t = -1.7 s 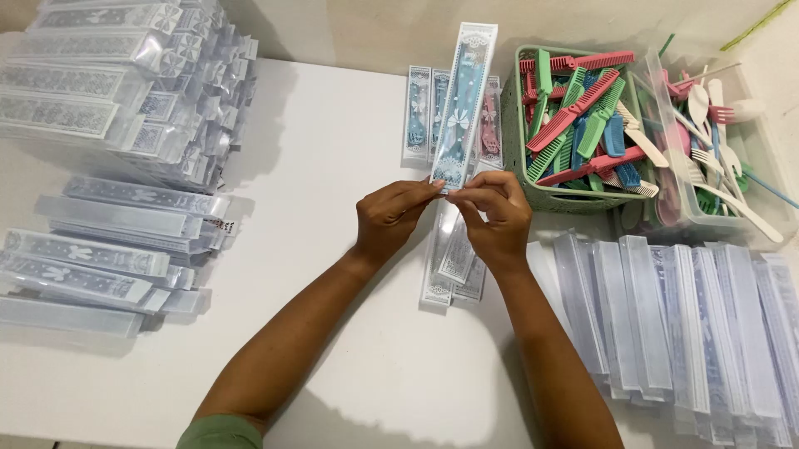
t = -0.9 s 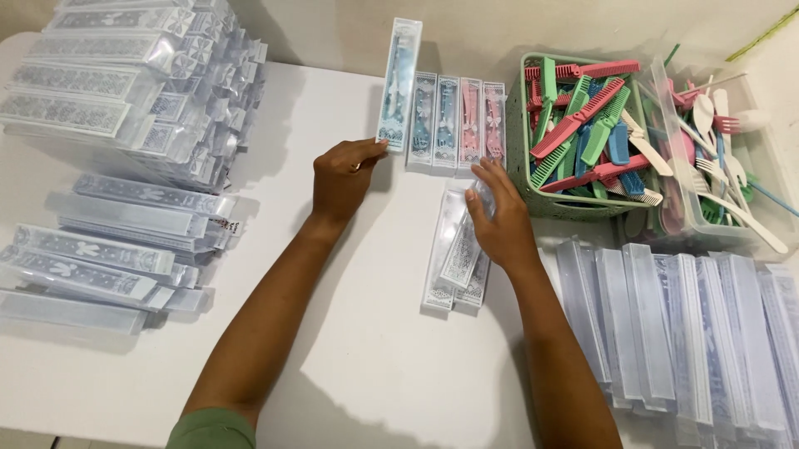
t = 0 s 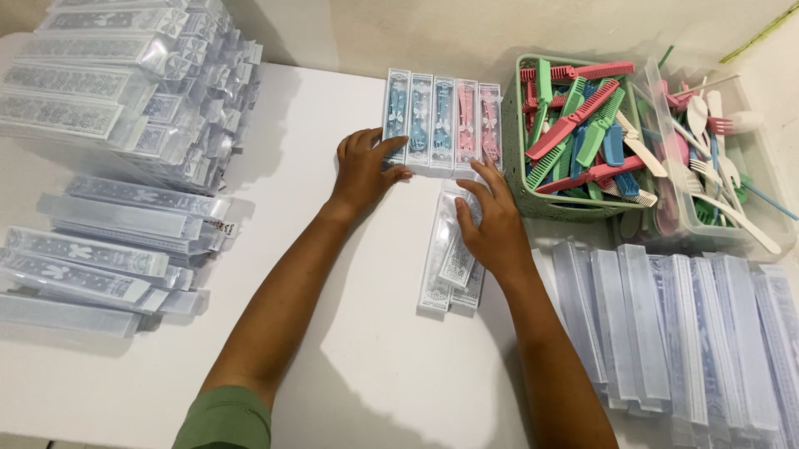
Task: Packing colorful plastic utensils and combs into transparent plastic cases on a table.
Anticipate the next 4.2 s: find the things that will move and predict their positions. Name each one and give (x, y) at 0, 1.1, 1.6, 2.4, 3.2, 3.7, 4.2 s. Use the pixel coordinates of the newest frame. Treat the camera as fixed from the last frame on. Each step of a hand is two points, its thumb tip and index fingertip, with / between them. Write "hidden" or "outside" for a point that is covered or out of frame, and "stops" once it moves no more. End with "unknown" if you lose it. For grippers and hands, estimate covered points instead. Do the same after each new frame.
clear patterned plastic case: (463, 242) (441, 170) (412, 185) (415, 189) (416, 187) (416, 189) (415, 180)
white plastic spoon: (700, 131) (700, 131) (700, 131) (700, 131) (722, 99) (732, 84) hidden
left hand: (412, 179)/(405, 141) (462, 187)/(429, 128) (443, 206)/(430, 160) (435, 202)/(437, 167) (432, 201)/(435, 169) (432, 202)/(438, 170) (442, 195)/(433, 157)
right hand: (459, 202)/(459, 184) (430, 229)/(447, 191) (466, 185)/(482, 173) (471, 191)/(478, 191) (706, 113)/(729, 93) (735, 99)/(739, 81) unknown

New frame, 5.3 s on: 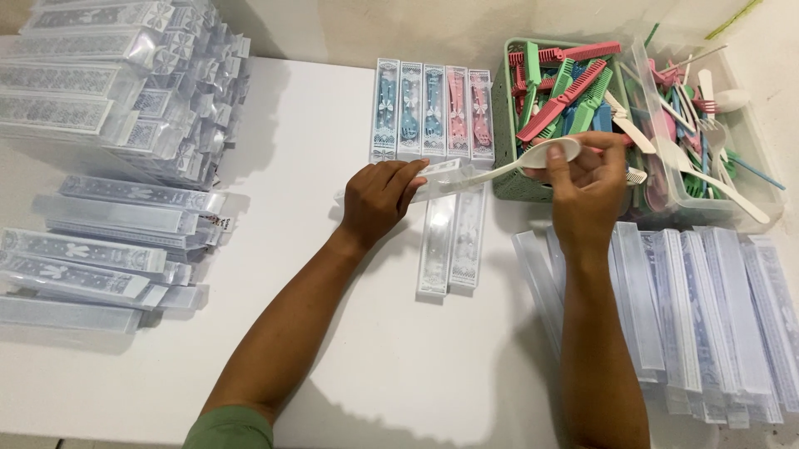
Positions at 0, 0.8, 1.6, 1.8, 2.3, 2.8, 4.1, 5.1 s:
clear patterned plastic case: (409, 183) (416, 192) (427, 179) (429, 176) (424, 176) (424, 177) (419, 182) (427, 178)
white plastic spoon: (514, 165) (435, 188) hidden hidden hidden hidden hidden hidden
white plastic fork: (718, 156) (718, 156) (718, 156) (731, 133) (756, 90) (560, 141) (444, 177) hidden
left hand: (425, 177)/(423, 161) (439, 187)/(436, 173) (432, 191)/(428, 157) stops
right hand: (552, 149)/(571, 141) (466, 197)/(469, 191) (569, 139)/(568, 127) (715, 123)/(722, 89) outside (616, 129)/(632, 122) (490, 181)/(504, 132) (669, 111)/(675, 100)

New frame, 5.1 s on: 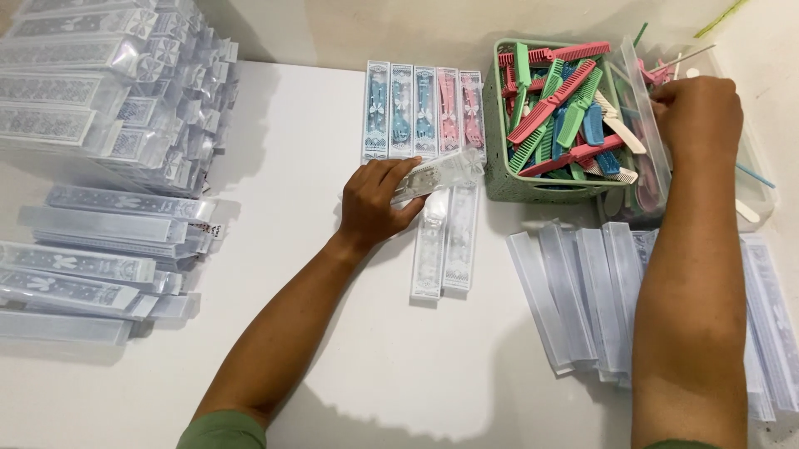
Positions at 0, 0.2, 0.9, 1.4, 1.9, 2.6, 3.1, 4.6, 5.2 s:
white plastic chopstick: hidden (665, 105) (669, 39) (570, 136) (564, 152) (508, 177) (487, 179) hidden hidden
right hand: (655, 106)/(660, 96) (674, 124)/(673, 101) (673, 62)/(680, 70) (587, 127)/(584, 123) (585, 145)/(582, 143) (570, 164)/(517, 174) (525, 163)/(514, 154) (505, 169)/(477, 179) (700, 82)/(685, 80)

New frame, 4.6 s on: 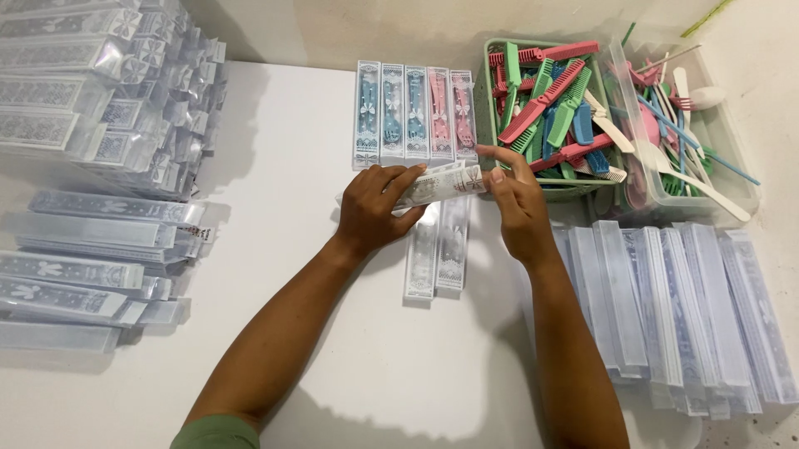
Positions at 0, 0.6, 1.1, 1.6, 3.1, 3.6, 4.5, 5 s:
clear patterned plastic case: (415, 187) (405, 186) (410, 187) (410, 187) (412, 186) (411, 186) (404, 172) (409, 174)
white plastic chopstick: hidden hidden hidden hidden (660, 91) (699, 33) (526, 177) (510, 173)
left hand: (418, 201)/(419, 167) (417, 199)/(414, 166) (415, 199)/(414, 165) (416, 200)/(415, 167) (417, 199)/(414, 165) (416, 199)/(414, 167) (416, 189)/(408, 149) (416, 191)/(413, 150)
right hand: (499, 171)/(471, 180) (689, 83)/(674, 82) (691, 118)/(689, 114) (676, 114)/(676, 111) (664, 92)/(660, 84) (696, 36)/(692, 25) (539, 176)/(532, 163) (549, 173)/(531, 161)

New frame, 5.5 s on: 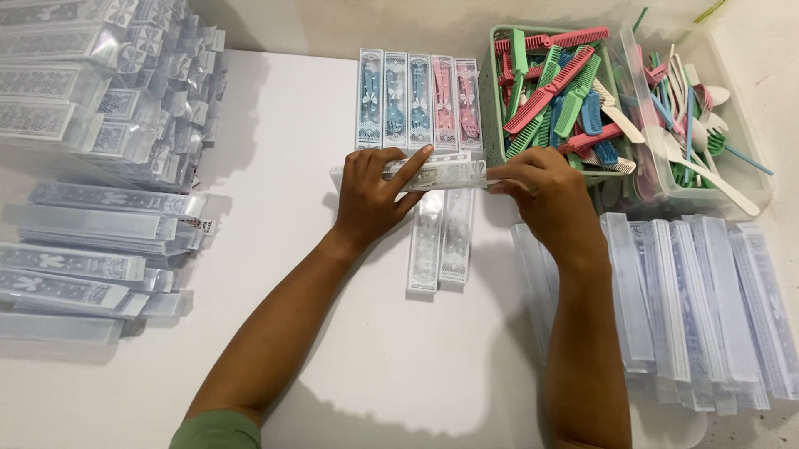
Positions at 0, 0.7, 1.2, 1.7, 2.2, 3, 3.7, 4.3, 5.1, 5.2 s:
clear patterned plastic case: (411, 173) (413, 177) (415, 177) (413, 174) (414, 177) (409, 180) (428, 98) (439, 97) (344, 102) (346, 101)
left hand: (426, 190)/(429, 150) (429, 191)/(431, 153) (427, 189)/(429, 153) (429, 189)/(426, 147) (434, 192)/(427, 149) (435, 193)/(422, 150) (424, 187)/(428, 160) (421, 184)/(428, 160) (340, 152)/(340, 135) (345, 153)/(346, 136)
right hand: (500, 183)/(492, 170) (498, 191)/(497, 178) (500, 175)/(490, 181) (499, 165)/(490, 195) (478, 170)/(478, 166) (473, 182)/(467, 151) (441, 182)/(465, 160) (436, 184)/(438, 171) (446, 207)/(455, 169) (445, 210)/(454, 171)

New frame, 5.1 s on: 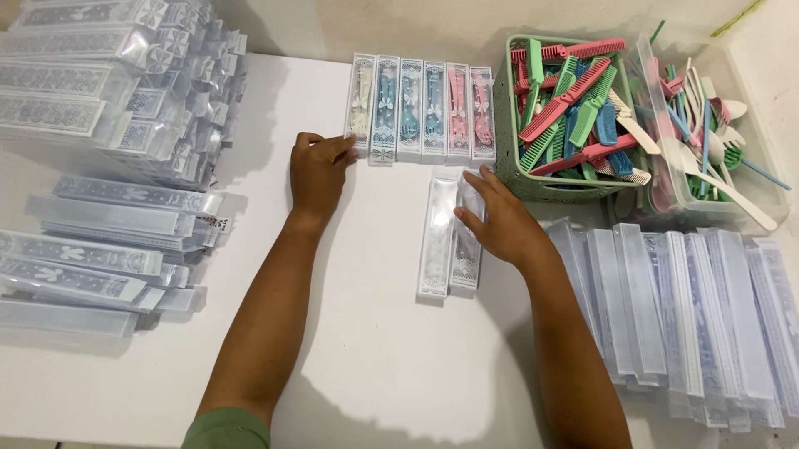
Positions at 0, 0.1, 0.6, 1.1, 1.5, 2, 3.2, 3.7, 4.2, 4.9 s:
clear patterned plastic case: (437, 238) (437, 238) (437, 238) (416, 223) (404, 194) (400, 167) (408, 169) (415, 168) (419, 171) (423, 167)
left hand: (354, 153)/(355, 137) (359, 154)/(360, 138) (368, 160)/(372, 138) (429, 226)/(435, 202) (415, 209)/(404, 180) (408, 182)/(426, 149) (417, 181)/(422, 151) (426, 182)/(427, 154) (416, 169)/(391, 170) (418, 178)/(414, 143)
right hand: (457, 211)/(467, 174) (457, 214)/(467, 175) (463, 213)/(474, 185) (448, 219)/(459, 177) (450, 212)/(470, 172) (468, 172)/(482, 161) (477, 173)/(490, 159) (484, 167)/(496, 158) (478, 183)/(485, 173) (697, 90)/(683, 69)

